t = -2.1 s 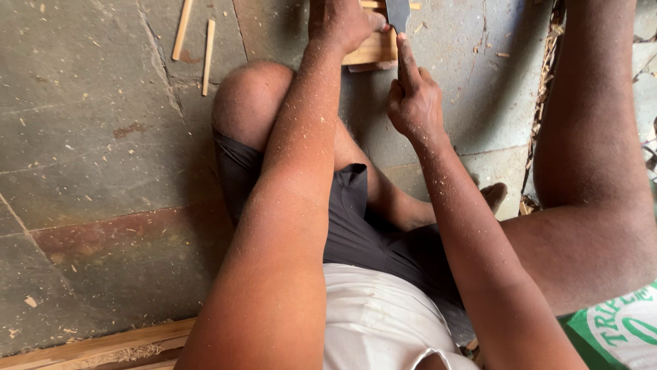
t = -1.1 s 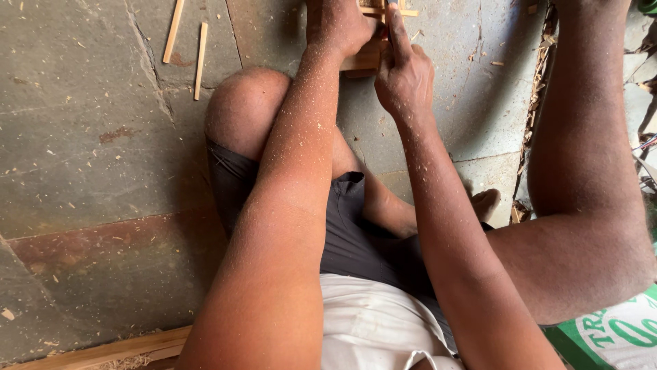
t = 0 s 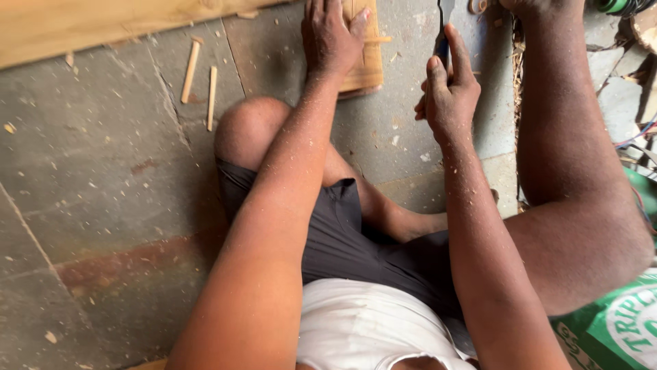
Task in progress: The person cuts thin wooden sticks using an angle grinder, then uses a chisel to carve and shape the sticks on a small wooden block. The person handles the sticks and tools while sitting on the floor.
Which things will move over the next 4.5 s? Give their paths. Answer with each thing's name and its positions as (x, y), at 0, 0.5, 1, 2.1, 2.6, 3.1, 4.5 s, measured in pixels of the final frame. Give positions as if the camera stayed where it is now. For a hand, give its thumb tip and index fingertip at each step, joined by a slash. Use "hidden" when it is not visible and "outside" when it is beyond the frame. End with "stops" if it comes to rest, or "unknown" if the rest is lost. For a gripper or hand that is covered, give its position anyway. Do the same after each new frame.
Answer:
chisel with blue-collared wooden handle: (442, 43) (441, 38) (419, 47) (381, 79) (374, 50) (368, 41) (435, 23)
thin wooden stick: (363, 43) (351, 2) (350, 3) (358, 13) (356, 22) (358, 33) outside
left hand: (363, 11)/outside (354, 10)/(339, 7) (359, 14)/(337, 4) (353, 44)/outside (359, 45)/outside (356, 46)/outside (350, 3)/(335, 8)
right hand: (431, 62)/(450, 26) (428, 58)/(449, 22) (409, 70)/(425, 35) (381, 118)/(385, 76) (374, 90)/(378, 49) (370, 78)/(373, 37) (422, 45)/(448, 4)

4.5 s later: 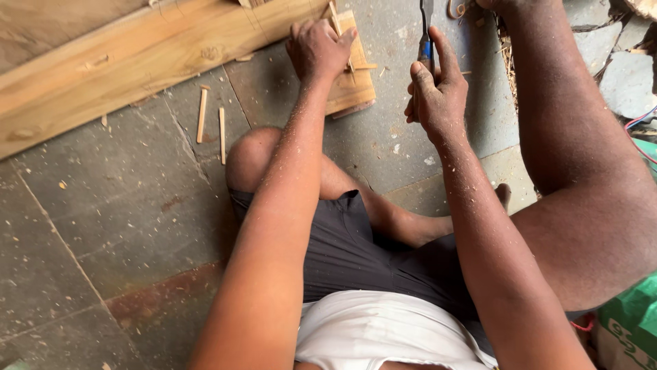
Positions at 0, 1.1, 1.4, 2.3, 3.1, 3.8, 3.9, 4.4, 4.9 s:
chisel with blue-collared wooden handle: (426, 46) (440, 32) (437, 36) (441, 35) (424, 64) (423, 63) (423, 64) (426, 66) (434, 69)
thin wooden stick: (340, 33) (202, 110) (175, 121) (137, 101) (127, 102) (183, 123) (184, 126) (206, 142) (206, 142)
thin wooden stick: (201, 115) (201, 115) (201, 115) (201, 115) (201, 115) (201, 115) (201, 115) (170, 100) (120, 103)
left hand: (347, 38)/(334, 44) (244, 87)/(230, 78) (229, 101)/(214, 92) (196, 95)/(183, 71) (173, 107)/(171, 89) (197, 121)/(194, 119) (189, 120)/(190, 119) (186, 113)/(186, 114) (179, 112)/(168, 99)
right hand: (416, 68)/(436, 28) (429, 55)/(449, 15) (426, 60)/(447, 20) (430, 57)/(450, 18) (417, 85)/(433, 71) (415, 87)/(431, 78) (416, 88)/(431, 79) (420, 91)/(435, 79) (429, 92)/(441, 84)

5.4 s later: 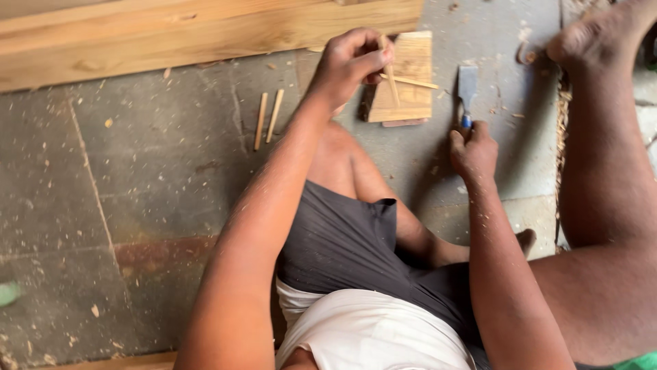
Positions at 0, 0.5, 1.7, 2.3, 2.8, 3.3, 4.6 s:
chisel with blue-collared wooden handle: (466, 116) (465, 120) (428, 124) (421, 73) (464, 107) (463, 109) (471, 107)
thin wooden stick: (389, 74) (408, 59) (413, 59) (413, 66) (412, 59) (410, 51) (417, 65)
left hand: (389, 56)/(387, 54) (416, 40)/(402, 40) (403, 87)/(409, 50) (410, 83)/(389, 48) (413, 75)/(414, 41) (401, 62)/(400, 43) (401, 83)/(408, 66)
right hand: (455, 133)/(471, 129) (453, 137)/(470, 132) (428, 164)/(433, 123) (420, 112)/(431, 66) (445, 144)/(474, 103) (445, 145)/(473, 105) (451, 141)/(480, 101)

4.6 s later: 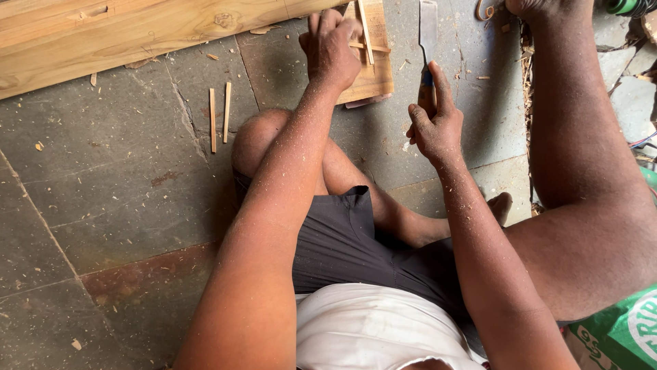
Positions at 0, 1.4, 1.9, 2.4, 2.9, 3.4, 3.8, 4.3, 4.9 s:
chisel with blue-collared wooden handle: (426, 70) (393, 101) (389, 93) (382, 78) (395, 61) (382, 74) (381, 71) (382, 73) (377, 64)
thin wooden stick: (365, 33) (368, 38) (368, 40) (366, 43) (364, 47) (367, 51) (369, 55) (372, 59) (368, 54)
left hand: (353, 56)/(357, 36) (364, 64)/(362, 24) (364, 61)/(346, 30) (365, 59)/(342, 33) (370, 63)/(338, 26) (362, 58)/(340, 28) (370, 64)/(338, 20) (374, 69)/(336, 17) (373, 68)/(333, 12)
right hand: (412, 109)/(434, 63) (399, 141)/(397, 99) (397, 134)/(390, 90) (382, 111)/(384, 72) (390, 84)/(397, 54) (382, 104)/(384, 71) (381, 100)/(383, 64) (382, 99)/(391, 61) (384, 86)/(391, 58)

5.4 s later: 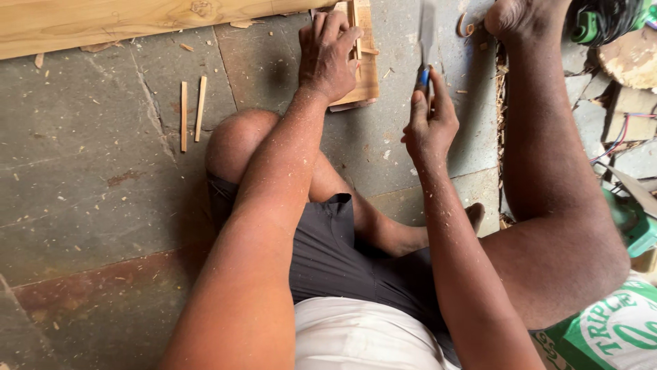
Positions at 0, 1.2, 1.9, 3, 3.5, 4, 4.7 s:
chisel with blue-collared wooden handle: (424, 72) (382, 99) (374, 62) (467, 53) (405, 49) (397, 51) (379, 64)
thin wooden stick: (356, 31) (361, 31) (359, 43) outside (287, 65) (297, 72) (318, 86)
left hand: (356, 65)/(358, 34) (354, 55)/(359, 16) (359, 58)/outside outside (266, 33)/(285, 3) (278, 39)/(298, 12) (313, 96)/(326, 73)
right hand: (415, 96)/(435, 71) (380, 132)/(385, 101) (373, 94)/(378, 62) (452, 73)/(466, 57) (375, 102)/(381, 74) (364, 113)/(367, 79) (339, 133)/(361, 92)

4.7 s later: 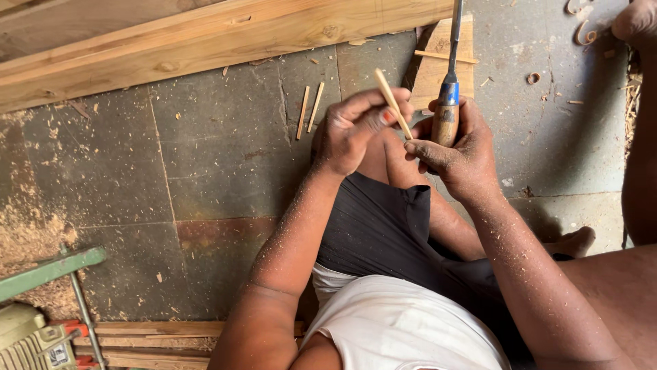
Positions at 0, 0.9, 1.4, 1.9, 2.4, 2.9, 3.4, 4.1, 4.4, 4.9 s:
chisel with blue-collared wooden handle: (450, 82) outside (626, 93) (587, 108) (548, 114) (477, 123) (470, 119) (462, 92) (457, 77) (452, 63)
thin wooden stick: (394, 105) (424, 63) (435, 46) (441, 41) (447, 52) (450, 52) (447, 54) (444, 63) stops
left hand: (388, 111)/(400, 93) (412, 52)/(427, 45) (429, 68)/(427, 61) (449, 66)/(437, 62) (447, 91)/(447, 52) (446, 92)/(449, 50) (441, 91)/(447, 50) (445, 89)/(421, 32) (443, 87)/(416, 34) (439, 88)/(416, 36)
right hand: (413, 143)/(434, 108) (595, 142)/(631, 117) (563, 146)/(593, 121) (541, 153)/(563, 131) (526, 153)/(546, 123) (476, 162)/(484, 118) (472, 159)/(474, 116) (467, 136)/(465, 89) (463, 121)/(460, 74) (451, 100)/(456, 58)

